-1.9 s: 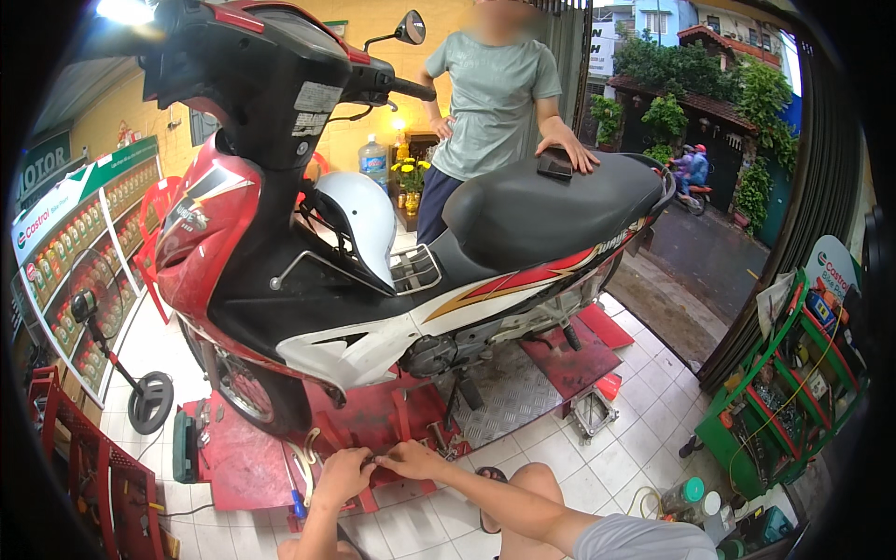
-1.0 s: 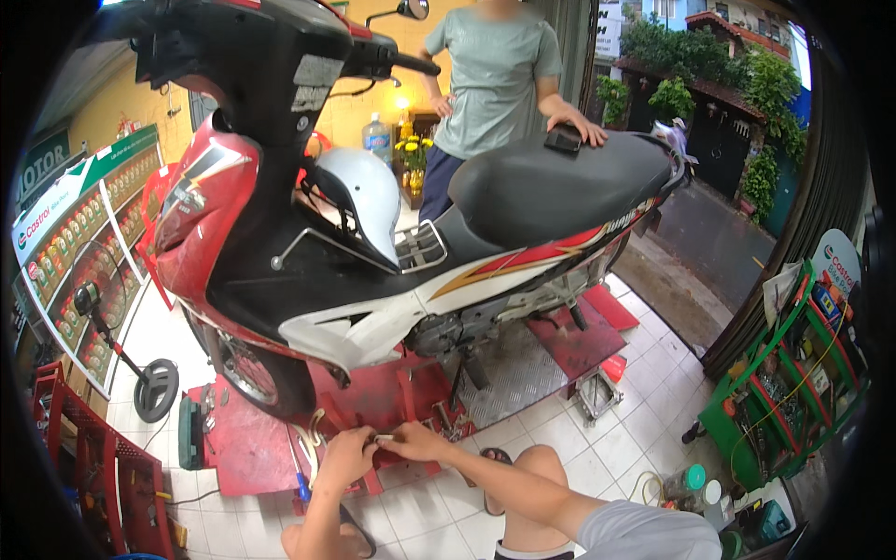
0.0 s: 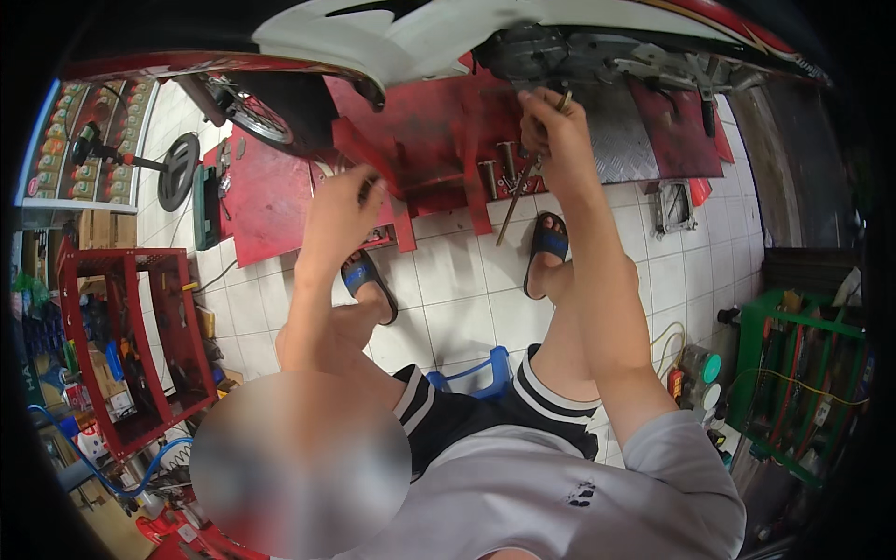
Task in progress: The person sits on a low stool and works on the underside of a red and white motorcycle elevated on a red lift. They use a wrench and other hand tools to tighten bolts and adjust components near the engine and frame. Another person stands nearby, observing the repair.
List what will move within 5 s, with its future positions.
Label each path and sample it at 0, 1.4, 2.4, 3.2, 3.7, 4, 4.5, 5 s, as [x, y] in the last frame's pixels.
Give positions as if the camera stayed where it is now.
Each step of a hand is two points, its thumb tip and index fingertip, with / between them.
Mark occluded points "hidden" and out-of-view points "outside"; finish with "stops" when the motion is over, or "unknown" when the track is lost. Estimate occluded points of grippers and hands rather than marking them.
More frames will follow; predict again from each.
curved tan chain guide: [531, 167] [583, 158] [468, 194] [442, 180] [426, 172] [468, 144] [641, 190] [646, 186]
silver bolt: hidden hidden [417, 160] [411, 154] [420, 162] [422, 181] [499, 182] hidden
left hand: [385, 187]/[379, 183] [497, 203]/[497, 196] [412, 174]/[415, 171] [403, 171]/[397, 178] [417, 177]/[413, 183] [410, 184]/[418, 179] [506, 168]/[505, 172] [515, 186]/[519, 179]
right hand: [522, 95]/[541, 121] [571, 83]/[561, 97] [439, 153]/[438, 162] [419, 178]/[425, 184] [430, 184]/[438, 181] [480, 149]/[483, 151] [632, 105]/[623, 110] [638, 103]/[630, 112]

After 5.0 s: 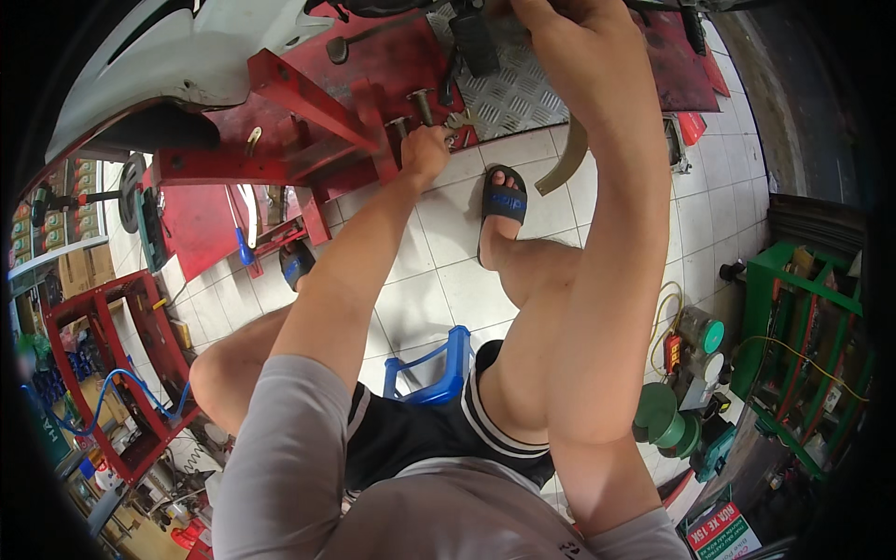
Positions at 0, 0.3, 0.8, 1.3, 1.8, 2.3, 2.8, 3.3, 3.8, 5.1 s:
curved tan chain guide: [575, 126] [576, 125] [532, 130] [331, 266] [264, 257] [309, 252] [335, 238] [350, 215] [414, 198] [488, 25]
silver bolt: hidden hidden hidden [222, 234] [189, 222] [210, 213] [228, 211] [246, 204] [290, 195] hidden
small metal washer: hidden hidden hidden hidden [199, 208] [240, 210] [259, 193] hidden hidden hidden
left hand: [446, 141]/[451, 132] [444, 144]/[450, 135] [437, 210]/[431, 197] [241, 212]/[244, 205] [192, 219]/[208, 199] [198, 217]/[207, 195] [226, 219]/[221, 204] [251, 215]/[238, 206] [294, 210]/[282, 194] [425, 92]/[426, 88]
right hand: outside/[526, 4] outside [460, 8]/[468, 37] [255, 212]/[274, 216] [199, 208]/[219, 212] [243, 209]/[259, 220] [265, 196]/[284, 202] [282, 187]/[299, 187] [336, 156]/[364, 161] [478, 47]/[492, 43]

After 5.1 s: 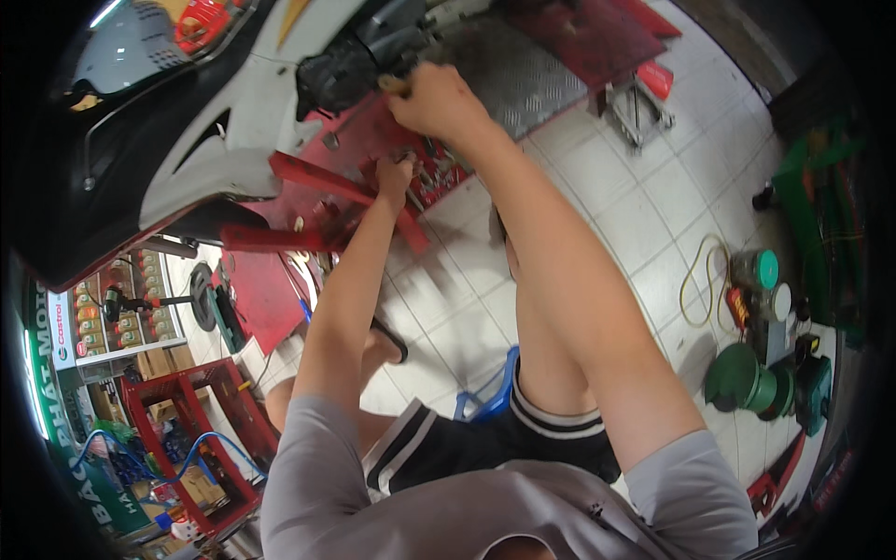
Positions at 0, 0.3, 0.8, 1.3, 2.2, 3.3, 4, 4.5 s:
curved tan chain guide: [399, 88] [403, 103] [393, 119] [396, 198] [356, 212] [346, 213] stops
left hand: [409, 154]/[410, 150] [298, 70]/[298, 61] [253, 19]/outside [340, 232]/[335, 217] [395, 252]/[399, 260] [390, 258]/[389, 269] [371, 242]/[373, 258] [379, 243]/[382, 256]
right hand: [396, 105]/[412, 98] [395, 113]/[413, 111] [384, 133]/[401, 126] [316, 182]/[352, 186] [292, 168]/[323, 176] [290, 169]/[319, 175] [288, 179]/[316, 186] [287, 178]/[321, 185]

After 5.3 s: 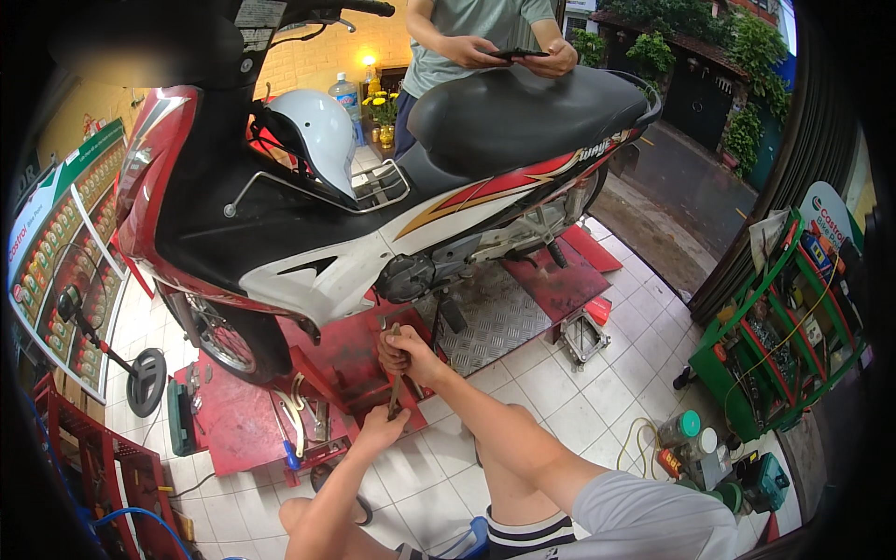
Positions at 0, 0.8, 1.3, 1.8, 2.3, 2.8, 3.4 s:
curved tan chain guide: [396, 378] [393, 378] [390, 378] [395, 374] [412, 356] [389, 339] [420, 352]
left hand: [408, 410]/[400, 420] [406, 413]/[395, 424] [404, 414]/[393, 422] [409, 411]/[399, 415] [403, 397]/[403, 404] [390, 378]/[381, 368] [415, 406]/[407, 399]
right hand: [388, 336]/[405, 352] [380, 335]/[397, 352] [376, 335]/[393, 351] [384, 330]/[402, 346] [419, 300]/[433, 325] [393, 317]/[377, 322] [414, 313]/[413, 323]

